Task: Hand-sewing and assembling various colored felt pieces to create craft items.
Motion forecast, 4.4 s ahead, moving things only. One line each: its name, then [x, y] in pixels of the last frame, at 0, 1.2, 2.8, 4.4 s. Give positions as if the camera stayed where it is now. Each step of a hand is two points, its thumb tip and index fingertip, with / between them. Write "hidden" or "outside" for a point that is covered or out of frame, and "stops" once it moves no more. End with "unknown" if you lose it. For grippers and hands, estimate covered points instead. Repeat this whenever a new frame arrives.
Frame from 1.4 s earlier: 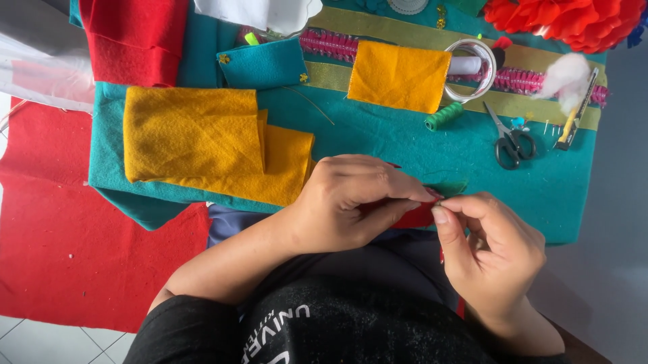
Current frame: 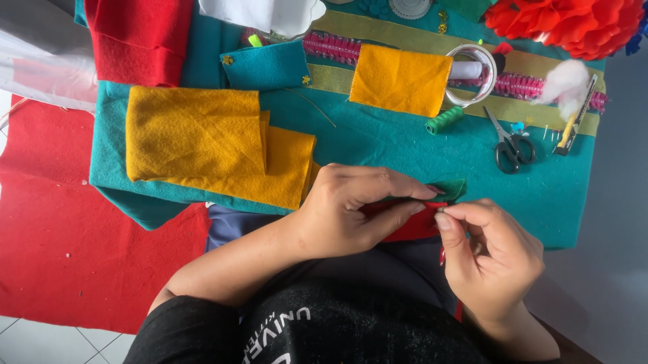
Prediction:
red and green felt piece: [413, 221] [414, 223] [401, 221] [391, 227]
sewing needle with green thread: [438, 208] [439, 208] [453, 187] [597, 223]
left hand: [422, 207]/[432, 195] [424, 209]/[433, 201] [411, 207]/[420, 153] [403, 212]/[413, 163]
right hand: [444, 214]/[448, 214] [446, 211]/[451, 213] [457, 190]/[458, 189] [602, 221]/[587, 222]

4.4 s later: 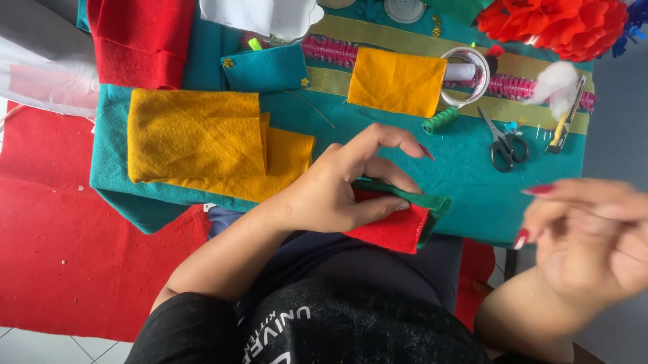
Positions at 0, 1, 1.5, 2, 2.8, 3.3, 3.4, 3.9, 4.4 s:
red and green felt piece: [395, 219] [381, 207] [381, 205] [380, 209] [381, 211] [383, 215] [383, 216] [388, 203] [398, 189]
sewing needle with green thread: [592, 213] [585, 218] [544, 218] [525, 218] [548, 217] [576, 215] [535, 215] [421, 209] [494, 201]
left hand: [406, 205]/[415, 157] [395, 182]/[402, 134] [394, 174]/[405, 176] [394, 177]/[407, 180] [395, 178]/[407, 184] [400, 201]/[397, 153] [400, 204]/[396, 148] [415, 190]/[392, 102] [407, 184]/[414, 156]
right hand: [597, 211]/[583, 213] [628, 224]/[623, 216] unknown

